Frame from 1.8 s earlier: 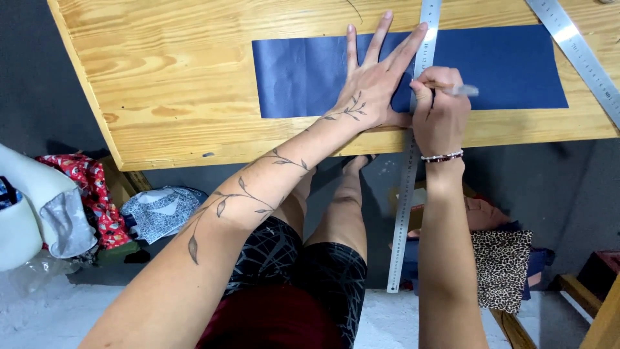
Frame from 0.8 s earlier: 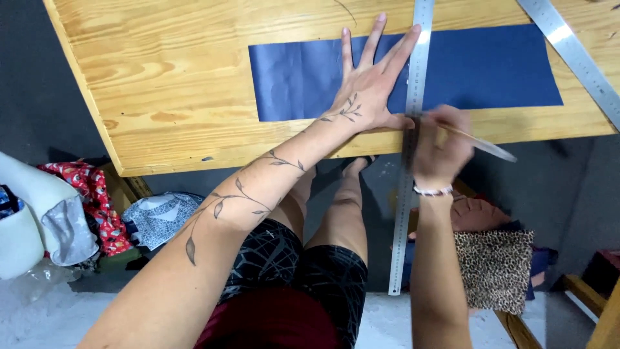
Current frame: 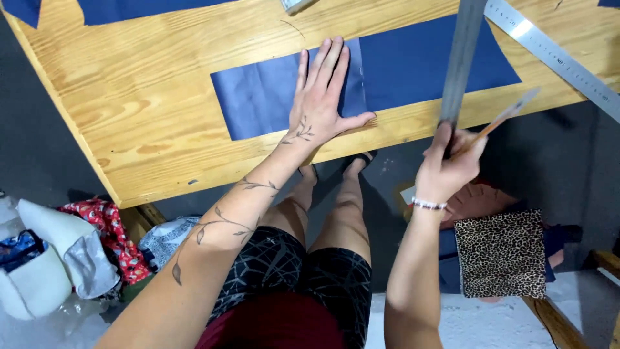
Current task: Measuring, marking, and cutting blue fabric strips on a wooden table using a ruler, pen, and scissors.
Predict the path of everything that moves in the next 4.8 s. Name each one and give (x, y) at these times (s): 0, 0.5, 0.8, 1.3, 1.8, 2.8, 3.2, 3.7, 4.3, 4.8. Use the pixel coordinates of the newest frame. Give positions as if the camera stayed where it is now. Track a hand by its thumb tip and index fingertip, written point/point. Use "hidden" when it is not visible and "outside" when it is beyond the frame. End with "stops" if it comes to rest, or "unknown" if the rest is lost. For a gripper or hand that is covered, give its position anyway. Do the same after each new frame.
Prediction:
shorter steel ruler: (457, 78) (489, 18) (508, 5) outside stops
clear pen: (494, 124) outside outside outside stops
metal scissors: hidden outside outside outside outside (509, 122) outside outside outside outside
rectangular blue fabric strip: (360, 78) (366, 76) (372, 73) (365, 75) (357, 80) (361, 46) outside outside hidden hidden
left hand: (378, 115)/(347, 48) (350, 87)/(355, 49) (349, 85)/(355, 45) (351, 86)/(355, 45) (344, 93)/(338, 32) (416, 13)/outside outside unknown
right hand: (450, 124)/(454, 138) outside/(499, 7) outside outside (541, 27)/(566, 14) (436, 182)/(466, 179) outside/(556, 175) outside outside outside

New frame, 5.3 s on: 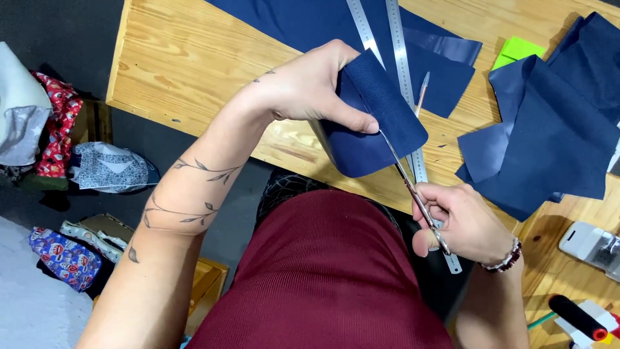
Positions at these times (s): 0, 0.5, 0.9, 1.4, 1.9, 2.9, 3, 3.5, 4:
metal scissors: (416, 196) (416, 194) (415, 193) (414, 193) (411, 191) (408, 183) (408, 183) (407, 182) (400, 179)
left hand: (375, 131)/(379, 111) (377, 131)/(384, 109) (376, 133)/(392, 111) (371, 131)/(381, 108) (368, 129)/(370, 110) (366, 123)/(365, 105) (366, 124)/(368, 105) (366, 125)/(368, 104) (370, 135)/(373, 117)
right hand: (413, 248)/(428, 223) (404, 244)/(430, 222) (401, 242)/(429, 223) (404, 242)/(428, 223) (400, 239)/(431, 224) (395, 229)/(442, 216) (394, 228)/(443, 214) (393, 224)/(437, 217) (386, 227)/(428, 213)

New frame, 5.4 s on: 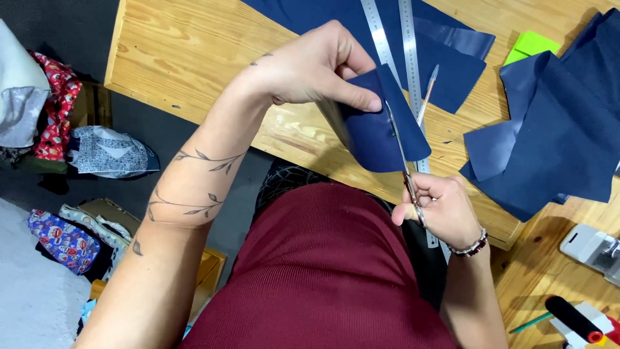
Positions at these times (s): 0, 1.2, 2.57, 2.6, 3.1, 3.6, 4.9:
metal scissors: (407, 173) (403, 164) (405, 148) (405, 148) (402, 149) (399, 149) (399, 129)
rectangular blue fabric strip: (378, 126) (371, 117) (375, 126) (376, 126) (375, 125) (373, 127) (347, 129)
left hand: (379, 110)/(366, 111) (379, 89)/(371, 98) (392, 99)/(392, 104) (393, 100)/(391, 105) (392, 97)/(389, 106) (391, 99)/(375, 114) (360, 101)/(366, 101)
right hand: (385, 215)/(417, 209) (378, 201)/(413, 202) (377, 199)/(393, 190) (378, 200)/(393, 189) (380, 194)/(392, 190) (375, 194)/(399, 192) (375, 159)/(392, 175)

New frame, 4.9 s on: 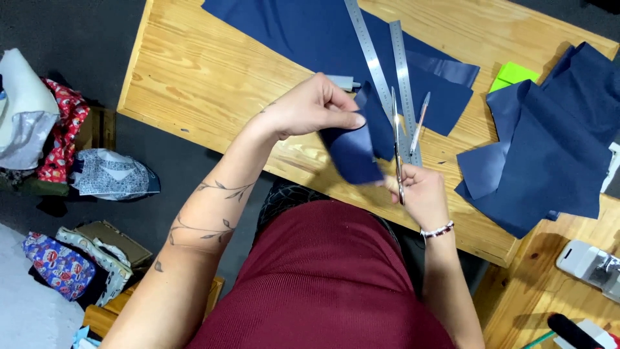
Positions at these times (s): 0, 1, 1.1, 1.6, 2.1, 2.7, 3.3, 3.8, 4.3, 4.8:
metal scissors: (397, 150) (449, 142) (446, 143) (460, 154) (464, 158) stops
rectangular blue fabric strip: (351, 150) (298, 125) (299, 124) (309, 128) (310, 133) (303, 138) (299, 141) (299, 145) (295, 144) (285, 142)
left hand: (362, 126)/(367, 126) (342, 123)/(344, 117) (344, 123)/(345, 120) (348, 129)/(351, 127) (351, 135)/(354, 132) (344, 138)/(348, 134) (339, 140)/(341, 136) (340, 145)/(343, 141) (336, 146)/(340, 141) (319, 139)/(324, 137)
right hand: (376, 178)/(392, 194) (422, 145)/(428, 146) (417, 141)/(418, 144) (450, 164)/(454, 162) (438, 170)/(444, 172) (431, 177)/(447, 169) (435, 170)/(439, 175) (439, 160)/(447, 160) (418, 143)/(420, 138) (431, 149)/(440, 150)

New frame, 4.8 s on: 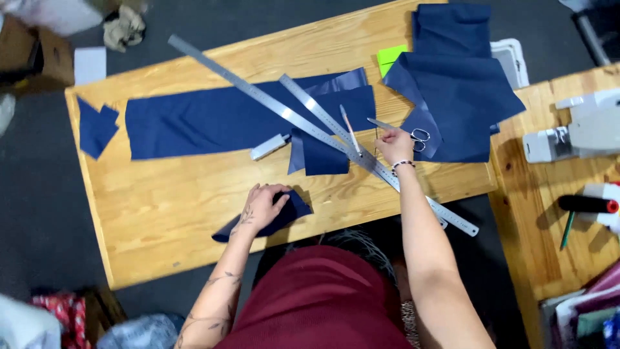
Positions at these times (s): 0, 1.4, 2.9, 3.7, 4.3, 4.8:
rectangular blue fabric strip: (263, 216) (405, 153) (223, 209) (234, 216) (251, 186) (168, 191)
left hand: (288, 196)/(291, 191) (406, 130)/(401, 132) (170, 197)/(176, 191) (213, 201)/(221, 196) (208, 210)/(202, 202) (135, 226)/(130, 227)
right hand: (376, 142)/(383, 138) (497, 48)/(495, 45) (261, 173)/(263, 179) (236, 230)/(232, 180) (281, 167)/(281, 157) (237, 197)/(234, 188)

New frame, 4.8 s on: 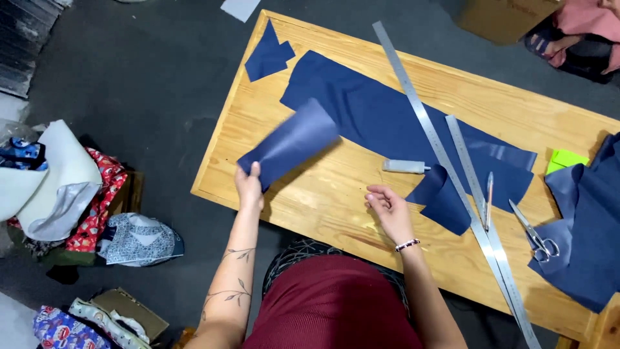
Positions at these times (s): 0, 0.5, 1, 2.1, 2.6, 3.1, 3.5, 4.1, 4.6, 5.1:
rectangular blue fabric strip: (291, 145) (240, 142) (235, 143) (235, 143) (235, 143) (235, 143) (235, 143) (235, 143) (235, 143) hidden
blue fabric offcut with slanted edge: (442, 201) (442, 201) (442, 201) (446, 197) (436, 181) (322, 109) (288, 75) (291, 82) (390, 104) (518, 213)
small pointed blue fabric scrap: (268, 54) (268, 54) (268, 54) (268, 54) (268, 54) (268, 54) (268, 54) (274, 40) (385, 46) (570, 163)
left hand: (256, 159)/(246, 155) (223, 167)/(207, 173) (343, 185)/(350, 182) (422, 199)/(419, 196) (432, 168)/(434, 170) (306, 88)/(304, 86) (277, 52)/(247, 25) (278, 58)/(267, 55) (389, 77)/(378, 75) (553, 191)/(523, 164)
right hand: (368, 197)/(368, 187) (384, 211)/(384, 207) (422, 238)/(429, 231) (445, 216)/(475, 195) (455, 196)/(449, 185) (353, 158)/(349, 149) (350, 164)/(345, 162) (342, 157)/(338, 158) (404, 126)/(432, 109) (552, 189)/(560, 191)

